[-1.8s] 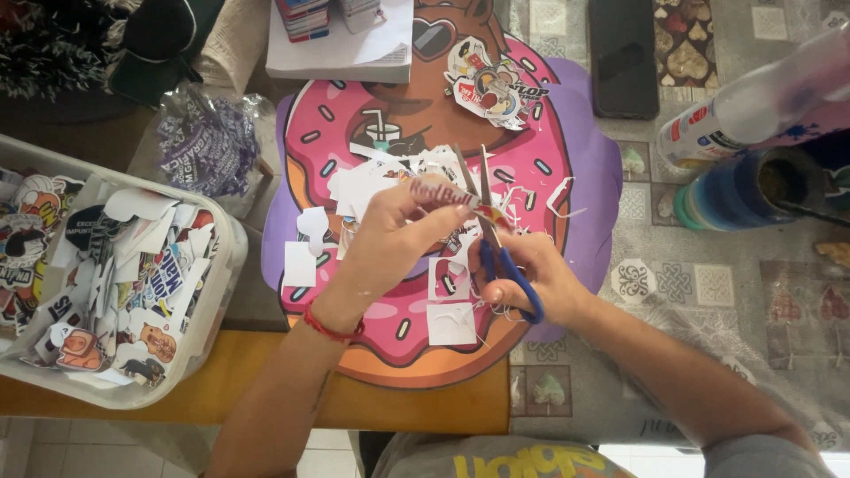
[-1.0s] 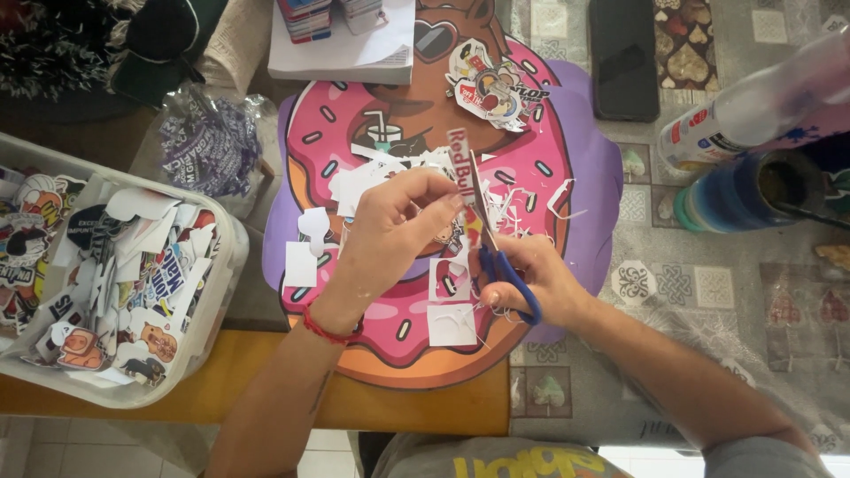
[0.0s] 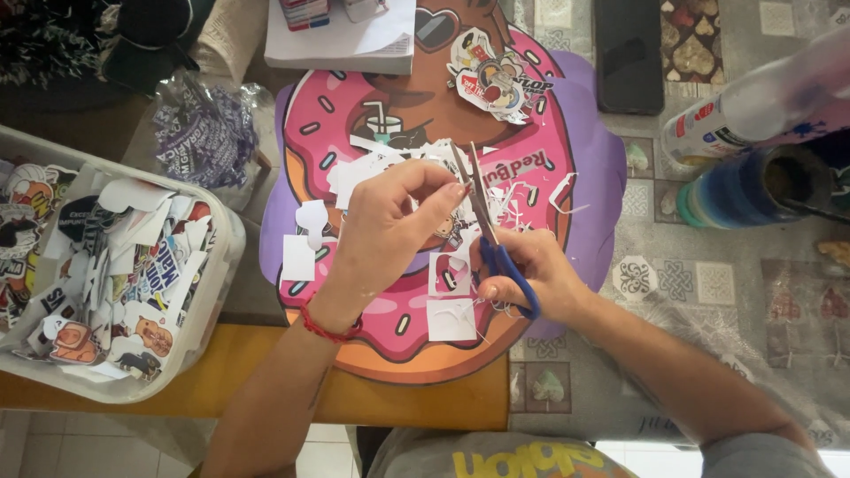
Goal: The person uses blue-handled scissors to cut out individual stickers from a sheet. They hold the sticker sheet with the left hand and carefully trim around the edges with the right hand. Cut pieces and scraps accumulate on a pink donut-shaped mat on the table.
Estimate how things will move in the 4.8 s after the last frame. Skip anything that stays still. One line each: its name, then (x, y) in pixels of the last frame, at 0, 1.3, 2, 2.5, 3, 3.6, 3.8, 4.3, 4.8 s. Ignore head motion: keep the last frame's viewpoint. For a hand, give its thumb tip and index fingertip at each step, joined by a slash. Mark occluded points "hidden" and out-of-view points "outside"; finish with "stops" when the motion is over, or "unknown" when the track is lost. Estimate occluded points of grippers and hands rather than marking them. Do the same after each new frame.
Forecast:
blue-handled scissors: (489, 239) (492, 239) (483, 248) (479, 249) (488, 244) (497, 240) (500, 237) (507, 230) (507, 228)
Red Bull sticker: (494, 177) (484, 168) (461, 192) (452, 205) (461, 191) (474, 200) (480, 201) (492, 198) (489, 196)
left hand: (454, 192)/(461, 196) (469, 203)/(479, 210) (428, 159)/(429, 132) (423, 160)/(429, 155) (427, 169)/(431, 174) (466, 203)/(460, 210) (469, 202)/(466, 213) (478, 206)/(478, 214) (478, 205)/(475, 211)
right hand: (470, 299)/(477, 279) (471, 292)/(479, 278) (468, 301)/(478, 284) (468, 304)/(474, 284) (474, 299)/(478, 281) (487, 304)/(478, 279) (494, 307)/(479, 282) (491, 294)/(473, 275) (489, 288)/(483, 271)

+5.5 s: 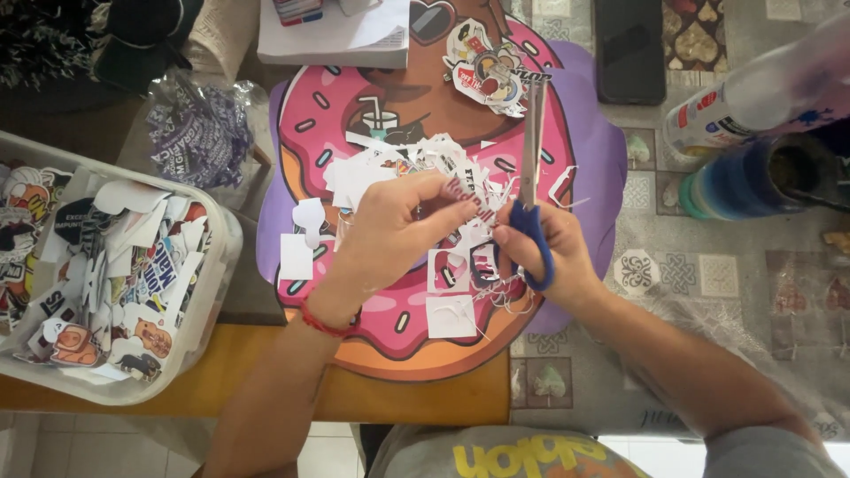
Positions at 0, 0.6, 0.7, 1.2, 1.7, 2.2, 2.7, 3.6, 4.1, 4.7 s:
blue-handled scissors: (529, 194) (489, 228) (479, 236) (474, 243) (474, 242) (474, 241) (482, 238) (488, 237) (485, 240) (480, 245)
Red Bull sticker: (475, 207) (457, 180) (449, 179) (457, 191) (466, 192) (466, 192) (466, 192) (465, 189) (461, 198) (454, 207)
left hand: (467, 206)/(469, 213) (442, 186)/(458, 188) (434, 178)/(444, 181) (443, 194)/(439, 195) (441, 189)/(439, 195) (444, 188)/(440, 195) (455, 198)/(453, 209) (463, 200)/(462, 202) (444, 180)/(448, 184) (433, 167)/(444, 145)
right hand: (492, 232)/(495, 238) (465, 275)/(465, 254) (461, 289)/(461, 262) (459, 293)/(471, 272) (460, 290)/(471, 274) (463, 291)/(473, 276) (465, 287)/(473, 271) (469, 284)/(481, 273) (467, 289)/(481, 278) (464, 295)/(482, 279)

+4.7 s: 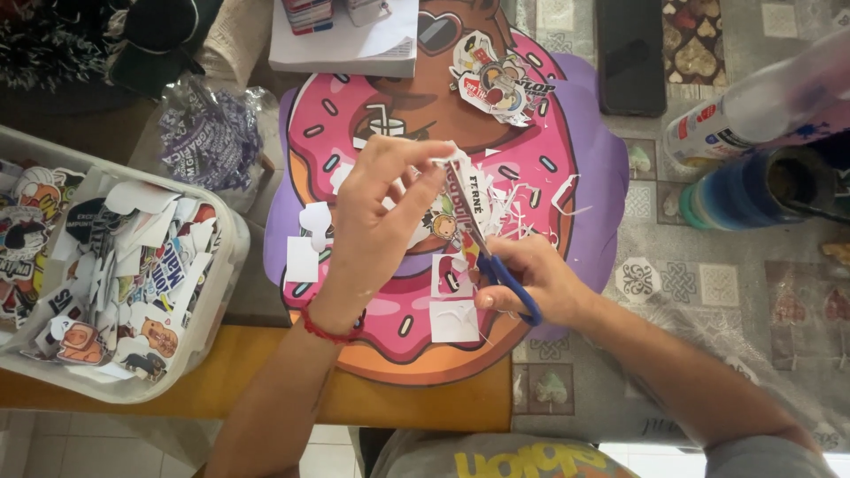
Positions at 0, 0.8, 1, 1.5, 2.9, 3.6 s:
Red Bull sticker: (461, 212) (469, 211) (474, 213) (474, 220) (476, 218) (473, 234)
left hand: (441, 173)/(452, 152) (437, 174)/(440, 183) (443, 186)/(444, 186) (450, 188)/(451, 188) (452, 189)/(453, 192) (454, 202)/(446, 211)
right hand: (469, 300)/(485, 285) (472, 297)/(480, 286) (474, 296)/(483, 287) (474, 305)/(477, 293) (471, 304)/(493, 305) (485, 301)/(478, 285)

